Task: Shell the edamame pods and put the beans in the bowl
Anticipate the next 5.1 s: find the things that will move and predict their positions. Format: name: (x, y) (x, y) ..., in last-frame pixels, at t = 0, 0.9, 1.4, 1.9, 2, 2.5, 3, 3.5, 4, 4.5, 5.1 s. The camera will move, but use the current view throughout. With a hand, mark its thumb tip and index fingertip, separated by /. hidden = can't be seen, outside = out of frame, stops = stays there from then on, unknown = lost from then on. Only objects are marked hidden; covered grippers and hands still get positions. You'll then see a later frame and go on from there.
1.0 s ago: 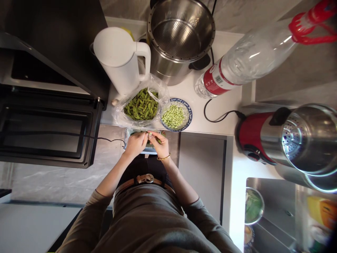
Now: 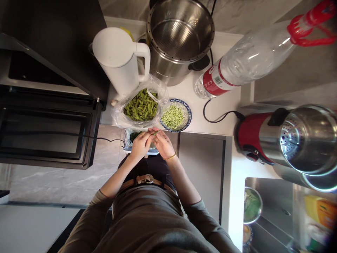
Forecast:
handful of shelled edamame beans: (159, 137) (151, 139) hidden hidden hidden hidden hidden hidden (173, 122) hidden hidden
left hand: (152, 137)/(154, 138) (142, 134)/(143, 134) (147, 141)/(150, 140) (146, 138)/(147, 142) (146, 137)/(146, 141) (146, 136)/(146, 140) (148, 138)/(150, 137) (144, 135)/(146, 133) (145, 130)/(147, 128) (145, 109)/(147, 107) (147, 135)/(146, 134)
right hand: (157, 133)/(155, 130) (152, 139)/(151, 135) (150, 138)/(150, 134) (149, 138)/(150, 134) (149, 138)/(150, 134) (152, 133)/(149, 133) (150, 134)/(151, 132) (151, 138)/(150, 133) (169, 122)/(168, 115) (159, 127)/(156, 124) (151, 129)/(150, 129)

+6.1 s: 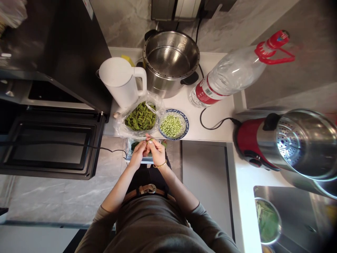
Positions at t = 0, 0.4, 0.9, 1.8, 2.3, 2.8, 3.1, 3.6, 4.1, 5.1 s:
green edamame pod: (148, 141) (148, 145) (147, 146) (148, 146) (148, 148) (149, 147) (148, 145) (149, 146) (149, 147) (145, 149)
left hand: (147, 141)/(148, 148) (141, 140)/(144, 146) (143, 146)/(148, 149) (146, 149)/(148, 149) (145, 147)/(148, 148) (147, 146)/(148, 148) (146, 146)/(148, 148) (148, 145)/(148, 143) (148, 150)/(149, 146) (144, 145)/(144, 153)
right hand: (149, 141)/(145, 139) (147, 148)/(144, 146) (149, 145)/(145, 144) (148, 146)/(146, 146) (148, 146)/(148, 144) (150, 143)/(149, 142) (150, 145)/(148, 143) (149, 148)/(149, 146) (150, 148)/(150, 149) (145, 152)/(146, 152)

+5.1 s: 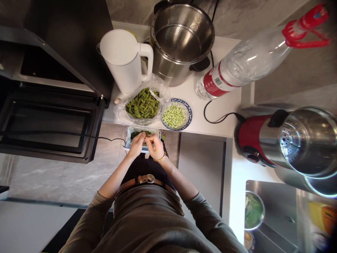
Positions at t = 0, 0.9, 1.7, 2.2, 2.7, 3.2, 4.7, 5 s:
green edamame pod: (146, 136) (146, 135) (144, 134) (138, 133) (145, 139) (147, 144) (142, 141) (145, 144)
left hand: (146, 132)/(145, 140) (143, 131)/(139, 140) (143, 133)/(144, 137) (137, 132)/(139, 136) (147, 142)/(143, 142) (147, 147)/(145, 149) (141, 142)/(143, 142) (145, 145)/(147, 146)
right hand: (146, 139)/(146, 140) (149, 133)/(147, 134) (146, 134)/(145, 134) (147, 134)/(146, 132) (146, 139)/(145, 139) (146, 144)/(146, 144) (143, 138)/(144, 138) (144, 142)/(145, 141)

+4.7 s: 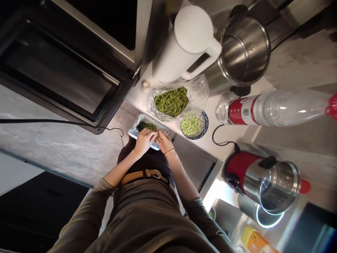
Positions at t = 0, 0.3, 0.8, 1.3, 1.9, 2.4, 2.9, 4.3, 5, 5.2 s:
green edamame pod: (157, 134) (158, 137) (161, 142) (165, 148) (160, 137) (158, 130) (157, 131) (159, 126) hidden hidden
handful of shelled edamame beans: hidden hidden (166, 148) hidden hidden hidden hidden hidden (190, 128) (198, 124)
left hand: (157, 135)/(157, 135) (158, 139)/(158, 140) (157, 137)/(157, 135) (164, 146)/(162, 145) (158, 132)/(160, 136) (157, 128)/(155, 131) (154, 126)/(152, 128) (155, 127)/(153, 130) (157, 128)/(154, 129) (160, 121)/(166, 121)
right hand: (159, 131)/(159, 131) (159, 135)/(159, 135) (164, 143)/(164, 142) (162, 142)/(162, 142) (161, 136)/(162, 135) (159, 128)/(159, 127) (156, 127)/(158, 125) (161, 127)/(160, 126) (191, 126)/(191, 121) (197, 125)/(200, 119)

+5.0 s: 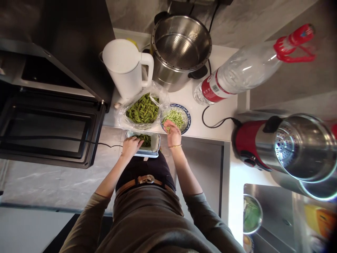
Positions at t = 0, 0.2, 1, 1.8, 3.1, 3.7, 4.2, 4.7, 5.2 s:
green edamame pod: hidden hidden (146, 130) (147, 137) (144, 141) (142, 138) (148, 138) (151, 138) (147, 140)
handful of shelled edamame beans: (168, 129) (174, 122) hidden hidden hidden hidden hidden hidden hidden
left hand: (141, 140)/(140, 142) (139, 134)/(146, 131) (145, 132)/(145, 130) (144, 137)/(146, 143) (144, 142)/(144, 144) (140, 139)/(141, 143) (145, 140)/(146, 139) (149, 141)/(148, 141) (146, 139)/(146, 138)
right hand: (169, 126)/(167, 122) (173, 124)/(174, 117) (148, 125)/(146, 125) (150, 133)/(146, 134) (145, 141)/(142, 139) (143, 140)/(141, 137) (154, 133)/(154, 134) (155, 132)/(154, 134) (150, 137)/(150, 137)

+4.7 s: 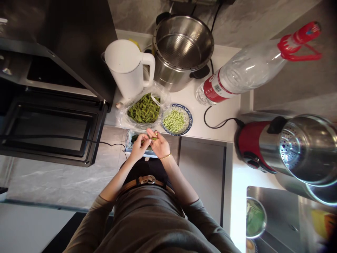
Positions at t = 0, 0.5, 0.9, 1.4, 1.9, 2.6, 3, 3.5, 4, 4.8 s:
green edamame pod: (152, 138) (148, 139) (149, 137) (153, 139) (151, 140) (146, 142) hidden hidden hidden hidden
green edamame pod: hidden hidden hidden hidden hidden hidden hidden (152, 129) (152, 141) (151, 139)
left hand: (150, 140)/(149, 140) (147, 139)/(147, 137) (146, 138)/(148, 137) (151, 141)/(153, 140) (149, 141)/(150, 142) (143, 144)/(147, 143) (149, 122)/(148, 121) (150, 129)/(151, 128) (152, 143)/(151, 146) (148, 141)/(152, 147)
right hand: (156, 132)/(155, 134) (151, 137)/(151, 137) (151, 136)/(151, 136) (153, 138)/(154, 139) (152, 139)/(152, 138) (158, 138)/(156, 136) (162, 133)/(161, 130) (159, 130)/(156, 131) (153, 136)/(150, 140) (151, 140)/(147, 140)

